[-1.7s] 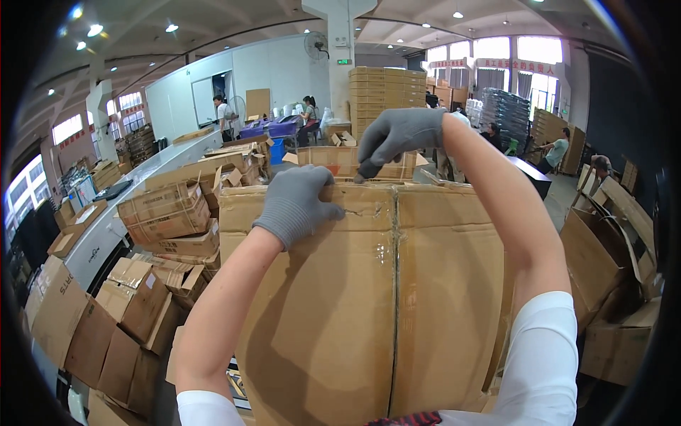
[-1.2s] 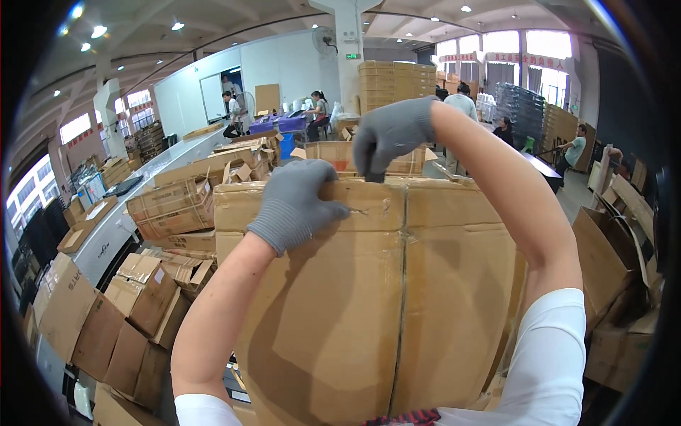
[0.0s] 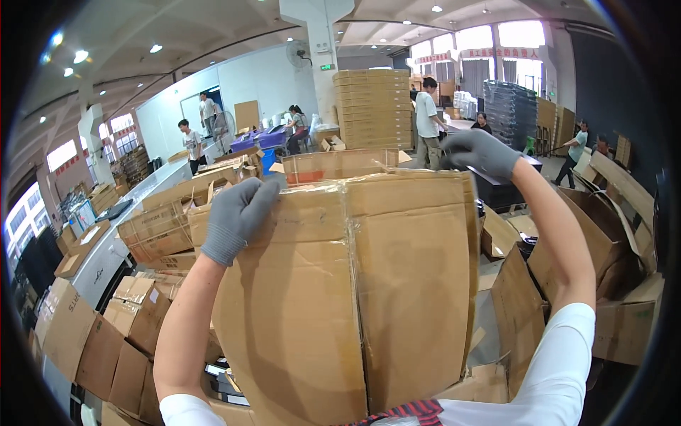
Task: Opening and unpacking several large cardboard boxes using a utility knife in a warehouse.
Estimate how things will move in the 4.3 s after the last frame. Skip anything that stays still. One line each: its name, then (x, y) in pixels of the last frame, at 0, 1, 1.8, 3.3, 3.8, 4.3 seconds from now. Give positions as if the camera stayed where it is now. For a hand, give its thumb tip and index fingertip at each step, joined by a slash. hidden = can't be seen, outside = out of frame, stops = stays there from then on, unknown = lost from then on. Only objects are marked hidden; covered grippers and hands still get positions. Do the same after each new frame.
utility knife: (451, 162) (432, 175) (424, 199) (498, 276) (528, 277) (523, 238)
large cardboard box: (346, 293) (357, 295) (372, 289) (388, 289) (394, 292) (381, 284)
left hand: (273, 186)/(263, 204) (397, 257)/(362, 240) (434, 270)/(399, 258) (463, 321)/(450, 322) (475, 337)/(465, 329) (427, 278)/(416, 267)
right hand: (457, 160)/(447, 154) (443, 175)/(437, 173) (440, 185)/(424, 183) (512, 263)/(501, 263) (546, 270)/(537, 268) (533, 246)/(530, 232)

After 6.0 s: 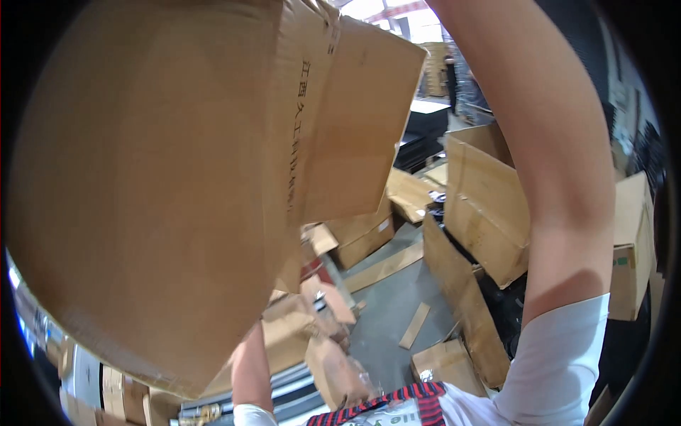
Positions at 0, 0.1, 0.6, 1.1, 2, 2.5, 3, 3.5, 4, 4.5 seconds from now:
utility knife: hidden hidden (449, 287) (462, 365) (475, 381) (419, 298) (420, 215) (414, 147) (442, 307) (394, 381)
large cardboard box: (213, 181) (262, 137) (386, 170) (386, 170) (386, 170) (386, 170) (385, 178) (384, 135) (416, 176) (416, 176)
left hand: (252, 274)/(250, 265) (263, 235)/(262, 228) (353, 291)/(352, 292) (342, 325)/(344, 327) (345, 376)/(343, 372) (342, 345)/(337, 340) (369, 267)/(370, 269) (360, 225)/(361, 227) (409, 214)/(411, 217) (419, 265)/(418, 267)

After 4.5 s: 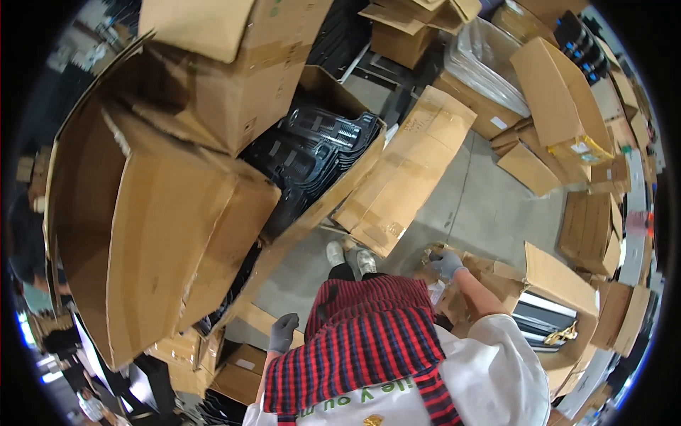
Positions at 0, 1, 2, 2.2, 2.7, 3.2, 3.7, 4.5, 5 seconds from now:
utility knife: (434, 258) (424, 252) hidden hidden hidden (512, 413) outside outside outside
long taped cardboard box: (404, 170) (415, 180) (519, 130) (587, 191) hidden outside (507, 416) outside (504, 421)
long white foam sheet: hidden (380, 165) (601, 126) hidden hidden hidden hidden hidden hidden
left hand: (297, 319)/(296, 316) (364, 247)/(363, 244) (518, 341)/(553, 341) (482, 425)/outside unknown
right hand: (431, 264)/(434, 260) (417, 251)/(417, 252) (490, 209)/(489, 195) (546, 270)/(551, 248) unknown

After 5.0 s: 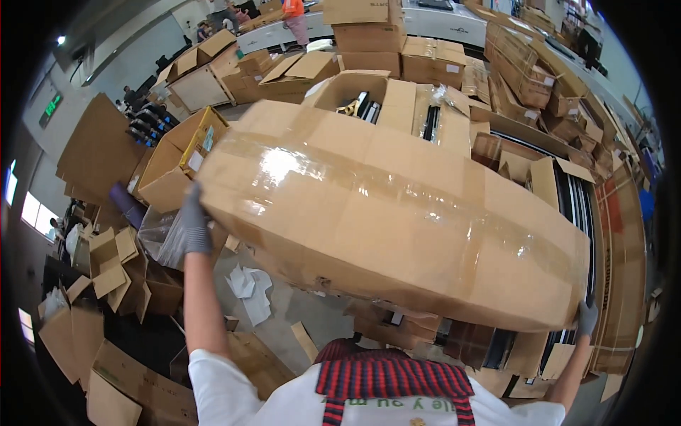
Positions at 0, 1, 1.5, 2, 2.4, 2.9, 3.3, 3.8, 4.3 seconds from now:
utility knife: (591, 301) (260, 164) (290, 162) (306, 176) (423, 236) (541, 306) (567, 337) (573, 346) (581, 329)
long taped cardboard box: (394, 213) (341, 222) (377, 217) (384, 222) (399, 233) (481, 261) (513, 280) (528, 308) (539, 299)
left hand: (195, 184)/(202, 183) (259, 214)/(252, 207) (392, 296)/(398, 254) (394, 301)/(398, 261) (388, 305)/(393, 263) (440, 284)/(437, 261) (525, 310)/(532, 288) (530, 333)/(531, 318) (540, 324)/(543, 301)
right hand: (582, 302)/(586, 297) (261, 168)/(272, 161) (299, 167)/(304, 161) (307, 179)/(315, 172) (401, 223)/(405, 216) (547, 320)/(548, 317) (566, 343)/(566, 338) (573, 349)/(567, 347) (580, 333)/(573, 331)

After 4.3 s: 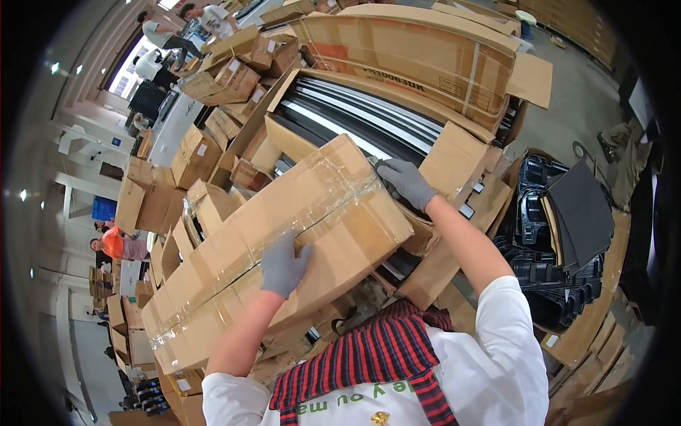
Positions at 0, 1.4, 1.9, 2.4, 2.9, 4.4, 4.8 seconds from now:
utility knife: (379, 164) (407, 203) (423, 255) (453, 202) (249, 256) (194, 381) (175, 394)
long taped cardboard box: (277, 250) (279, 271) (274, 269) (262, 269) (238, 296) (224, 379) (212, 392)
left hand: (311, 249)/(296, 235) (382, 197)/(384, 179) (385, 213)/(391, 184) (271, 281)/(259, 270) (279, 319)/(263, 313) (232, 385)/(239, 379) (201, 388)/(203, 377)
right hand: (380, 169)/(378, 176) (405, 211)/(417, 214) (425, 264)/(427, 267) (452, 212)/(453, 209) (254, 264)/(252, 256) (203, 387)/(194, 381) (174, 396)/(174, 390)

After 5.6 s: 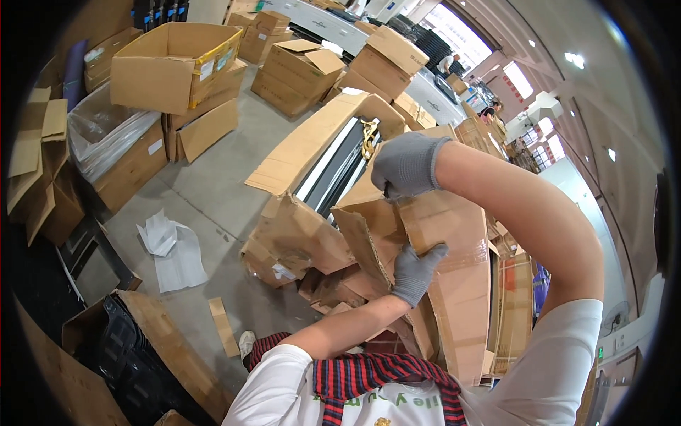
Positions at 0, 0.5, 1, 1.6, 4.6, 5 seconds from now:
utility knife: (387, 194) (480, 145) (520, 312) (555, 288) (432, 306) hidden
long taped cardboard box: (431, 256) (417, 256) (507, 267) (498, 277) hidden hidden
long white foam sheet: hidden hidden hidden (512, 294) (421, 246) (446, 139)
left hand: (443, 248)/(435, 239) (424, 257)/(420, 254) (533, 245)/(527, 230) (444, 228)/(446, 222) (309, 293)/(301, 285) (261, 262)/(225, 238)
right hand: (392, 194)/(390, 190) (499, 167)/(486, 153) (488, 325)/(518, 309) (545, 302)/(550, 294) (431, 306)/(443, 308) (419, 137)/(416, 122)

